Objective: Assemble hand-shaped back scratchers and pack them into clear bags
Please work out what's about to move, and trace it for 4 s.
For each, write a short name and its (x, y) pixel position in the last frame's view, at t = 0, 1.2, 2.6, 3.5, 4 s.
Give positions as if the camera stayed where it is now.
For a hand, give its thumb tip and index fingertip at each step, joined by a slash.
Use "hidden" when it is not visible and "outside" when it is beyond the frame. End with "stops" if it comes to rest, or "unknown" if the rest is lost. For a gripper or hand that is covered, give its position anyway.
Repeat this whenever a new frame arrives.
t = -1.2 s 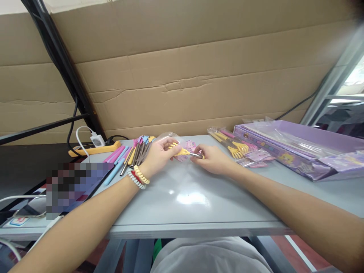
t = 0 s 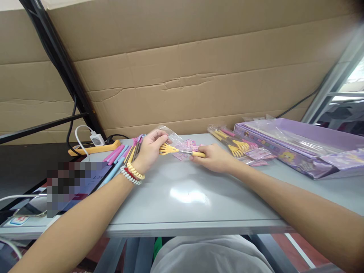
yellow hand-shaped back scratcher: (189, 152) (191, 153) (194, 148) stops
long clear plastic bag: (167, 135) (166, 137) (161, 131) stops
left hand: (169, 136)/(168, 140) (176, 144)/(174, 144) (169, 133)/(169, 135) (174, 140)/(166, 133) (176, 140)/(168, 134)

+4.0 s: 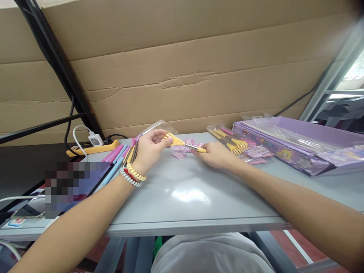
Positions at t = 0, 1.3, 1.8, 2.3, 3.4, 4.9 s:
long clear plastic bag: (158, 129) (153, 125) (153, 126) (153, 126) (157, 135) (167, 140)
left hand: (174, 139)/(167, 134) (171, 138)/(161, 133) (171, 138)/(162, 133) (170, 139)/(162, 135) (173, 139)/(165, 135) (171, 134)/(172, 141)

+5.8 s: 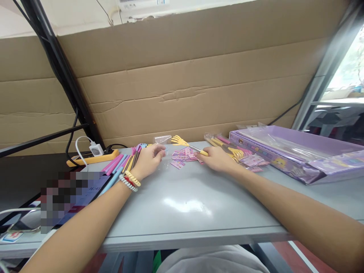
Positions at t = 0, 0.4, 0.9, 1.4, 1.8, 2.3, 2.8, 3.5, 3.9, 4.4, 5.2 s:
yellow hand-shaped back scratcher: (197, 150) (197, 151) (198, 150) (195, 154) (193, 156) (195, 155) (195, 156) (200, 154) stops
long clear plastic bag: (163, 147) (161, 147) (159, 144) (156, 144) (152, 139) (154, 140) (159, 144) stops
left hand: (164, 152)/(166, 151) (159, 150)/(159, 156) (163, 149)/(163, 150) (166, 147)/(161, 148) (165, 142)/(162, 145) (161, 138)/(166, 145) (166, 141)/(174, 151) (169, 145)/(175, 151) (174, 149)/(181, 149) (170, 146)/(175, 149) (175, 148)/(180, 152)
right hand: (195, 153)/(205, 162) (196, 154)/(205, 163) (196, 153)/(207, 162) (194, 157)/(204, 164) (191, 160)/(202, 167) (192, 158)/(201, 165) (193, 158)/(200, 165) (199, 156)/(207, 161) (194, 158)/(203, 164) (198, 155)/(208, 161) (193, 157)/(205, 164)

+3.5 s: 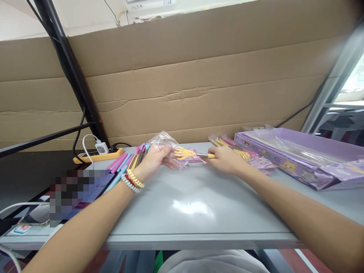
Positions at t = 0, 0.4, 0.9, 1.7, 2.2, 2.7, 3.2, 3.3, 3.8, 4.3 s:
long clear plastic bag: (165, 143) (166, 142) (164, 141) (166, 142) (164, 141) (164, 141) (164, 139) (163, 139) (161, 139) (156, 138)
left hand: (174, 145)/(179, 151) (179, 149)/(185, 150) (175, 146)/(179, 149) (180, 148)/(184, 152) (178, 146)/(183, 148) (177, 145)/(185, 149) (181, 148)/(188, 150) (180, 147)/(189, 152) (178, 147)/(185, 150) (178, 150)/(176, 148)
right hand: (204, 157)/(212, 162) (198, 159)/(207, 165) (202, 156)/(212, 162) (198, 158)/(209, 165) (196, 157)/(207, 162) (195, 160)/(204, 163) (200, 155)/(209, 160) (195, 161)/(207, 169) (195, 160)/(209, 166) (200, 152)/(212, 160)

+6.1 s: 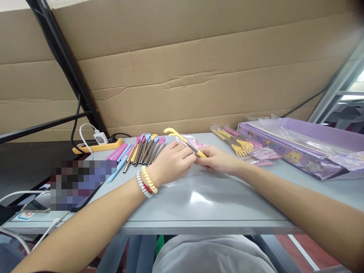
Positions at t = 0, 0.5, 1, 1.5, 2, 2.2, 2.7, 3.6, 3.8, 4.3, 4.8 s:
yellow hand-shaped back scratcher: (195, 149) (194, 147) (198, 142) (193, 144) (195, 141) (194, 144) (198, 142) (207, 144) (204, 144) (211, 143) (209, 145)
long clear plastic bag: (183, 144) (180, 146) (184, 148) (186, 155) (189, 157) (190, 161) (190, 159) (172, 149) stops
left hand: (189, 158)/(189, 162) (191, 160)/(191, 165) (193, 166)/(200, 152) (193, 166)/(195, 154) (193, 168)/(197, 154) (196, 171)/(198, 154) (195, 169)/(197, 154) (180, 154)/(178, 146) (181, 154)/(174, 151) (179, 155)/(178, 144) (179, 155)/(179, 144)
right hand: (193, 162)/(203, 163) (198, 161)/(197, 158) (194, 158)/(200, 159) (192, 160)/(194, 157) (193, 163)/(195, 155) (192, 165)/(193, 158) (192, 166)/(202, 155) (206, 145)/(221, 152) (205, 146)/(216, 152) (210, 146)/(220, 151) (210, 147)/(222, 151)

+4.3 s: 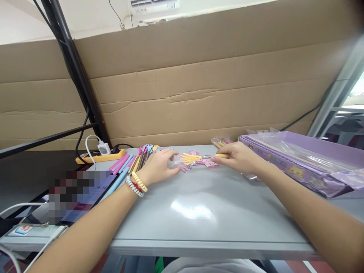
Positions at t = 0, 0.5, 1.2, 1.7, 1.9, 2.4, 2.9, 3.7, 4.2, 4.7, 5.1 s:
yellow hand-shaped back scratcher: (212, 156) (210, 158) (195, 168) (185, 171) (180, 166) (177, 172) (173, 169) (169, 171) (167, 172) (174, 153) (179, 150)
long clear plastic bag: (175, 162) (174, 162) (173, 167) (164, 166) (170, 163) (170, 171) (167, 169) (163, 170) (162, 170) (169, 150) (168, 143)
left hand: (181, 168)/(179, 157) (180, 168)/(180, 157) (185, 174)/(186, 161) (180, 171)/(181, 167) (173, 165)/(172, 162) (183, 173)/(182, 169) (176, 170)/(174, 168) (178, 174)/(176, 172) (181, 174)/(182, 174) (192, 165)/(190, 155) (183, 149)/(178, 162)
right hand: (211, 159)/(221, 164) (211, 161)/(223, 165) (198, 170)/(199, 160) (196, 175)/(191, 162) (201, 168)/(204, 170) (191, 173)/(194, 166) (199, 172)/(202, 170) (192, 176)/(196, 175) (189, 181)/(197, 185) (192, 165)/(199, 177) (192, 165)/(198, 175)

